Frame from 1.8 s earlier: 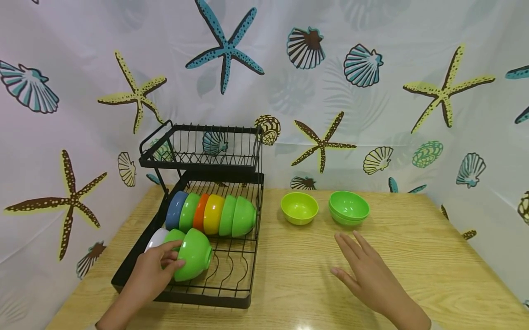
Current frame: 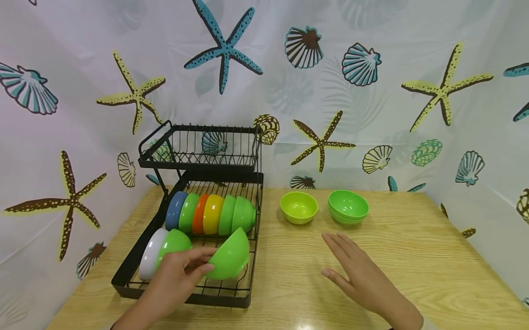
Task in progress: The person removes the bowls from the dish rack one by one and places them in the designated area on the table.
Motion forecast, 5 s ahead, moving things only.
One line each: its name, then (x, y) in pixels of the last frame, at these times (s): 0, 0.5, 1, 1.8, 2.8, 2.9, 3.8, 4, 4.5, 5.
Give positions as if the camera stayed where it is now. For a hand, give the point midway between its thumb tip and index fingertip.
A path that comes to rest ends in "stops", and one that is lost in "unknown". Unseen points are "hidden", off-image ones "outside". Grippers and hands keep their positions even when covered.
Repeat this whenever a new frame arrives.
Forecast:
green plastic bowl: (229, 256) (251, 262) (273, 269) (286, 276) (299, 261) (303, 257) (351, 198) (354, 196) (350, 200) (349, 201)
left hand: (223, 255) (243, 264) (263, 281) (280, 294) (275, 275) (270, 272) (248, 268) (246, 269) (243, 273) (242, 276)
right hand: (321, 248) (321, 249) (310, 269) (306, 288) (318, 277) (321, 273) (356, 215) stops

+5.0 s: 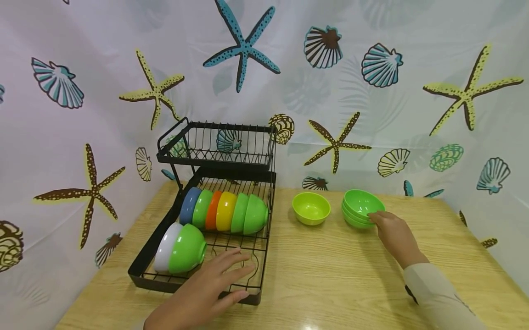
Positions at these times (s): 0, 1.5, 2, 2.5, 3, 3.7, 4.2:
green plastic bowl: (187, 249) (187, 249) (187, 249) (204, 247) (201, 247) stops
left hand: (255, 274) (225, 235) (209, 229) (199, 231) (193, 236) (192, 238) (189, 236)
right hand: (368, 216) (351, 234) (346, 242) (344, 251) (343, 253) (342, 256) (341, 259)

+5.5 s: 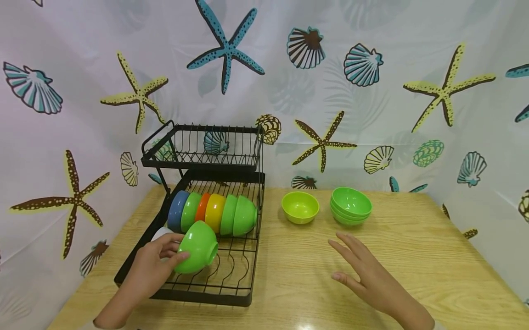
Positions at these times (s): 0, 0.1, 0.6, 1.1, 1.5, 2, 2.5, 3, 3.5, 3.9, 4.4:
green plastic bowl: (198, 247) (200, 247) (217, 248) (241, 253) (263, 254) (283, 261) (291, 267) (296, 270) (296, 271) (296, 270) (301, 260)
left hand: (195, 241) (197, 242) (216, 243) (236, 249) (256, 256) (277, 270) (286, 281) (290, 284) (290, 288) (291, 280) (274, 267)
right hand: (328, 252) (328, 253) (327, 252) (325, 254) (323, 254) (317, 263) (310, 276) (311, 288) (311, 290) (311, 289) (315, 277)

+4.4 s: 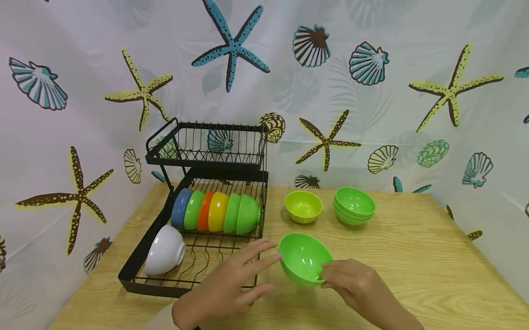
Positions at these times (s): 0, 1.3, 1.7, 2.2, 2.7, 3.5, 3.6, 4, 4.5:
green plastic bowl: (306, 259) (351, 200) (359, 190) (360, 194) (356, 199) stops
left hand: (279, 266) (251, 257) (253, 258) (251, 259) (251, 261) (249, 262) (250, 261) (247, 259) (240, 252)
right hand: (320, 276) (352, 219) (358, 206) (358, 206) (357, 210) (356, 211) (355, 212) (355, 214) (351, 221)

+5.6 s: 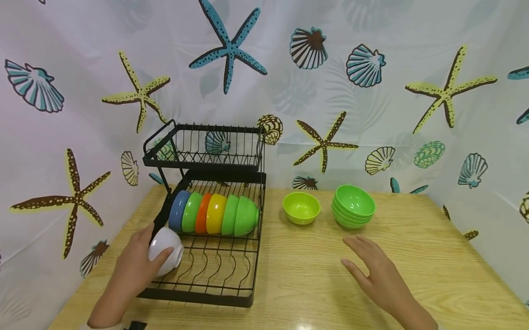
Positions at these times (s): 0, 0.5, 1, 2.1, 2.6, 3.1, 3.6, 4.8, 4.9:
white bowl: (166, 250) (165, 252) (167, 252) (206, 241) (252, 246) (281, 270) (295, 268) (307, 261) (308, 260)
left hand: (170, 233) (165, 245) (166, 245) (200, 242) (242, 251) (268, 271) (286, 280) (297, 276) (298, 277)
right hand: (341, 246) (339, 248) (338, 250) (333, 252) (330, 251) (321, 262) (316, 274) (325, 279) (325, 278)

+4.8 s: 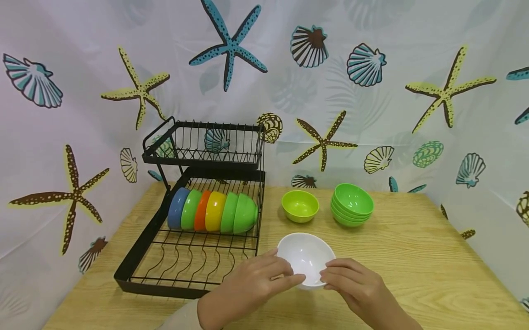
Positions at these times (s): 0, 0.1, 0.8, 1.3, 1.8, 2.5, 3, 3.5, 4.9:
white bowl: (306, 259) (307, 258) (327, 244) (377, 214) (406, 203) (406, 211) (408, 214) stops
left hand: (296, 274) (296, 274) (288, 266) (275, 262) (269, 263) (266, 263) (263, 261) (265, 262) (246, 198)
right hand: (323, 276) (324, 276) (341, 263) (379, 234) (398, 220) (397, 224) (400, 227) (400, 226) (372, 232)

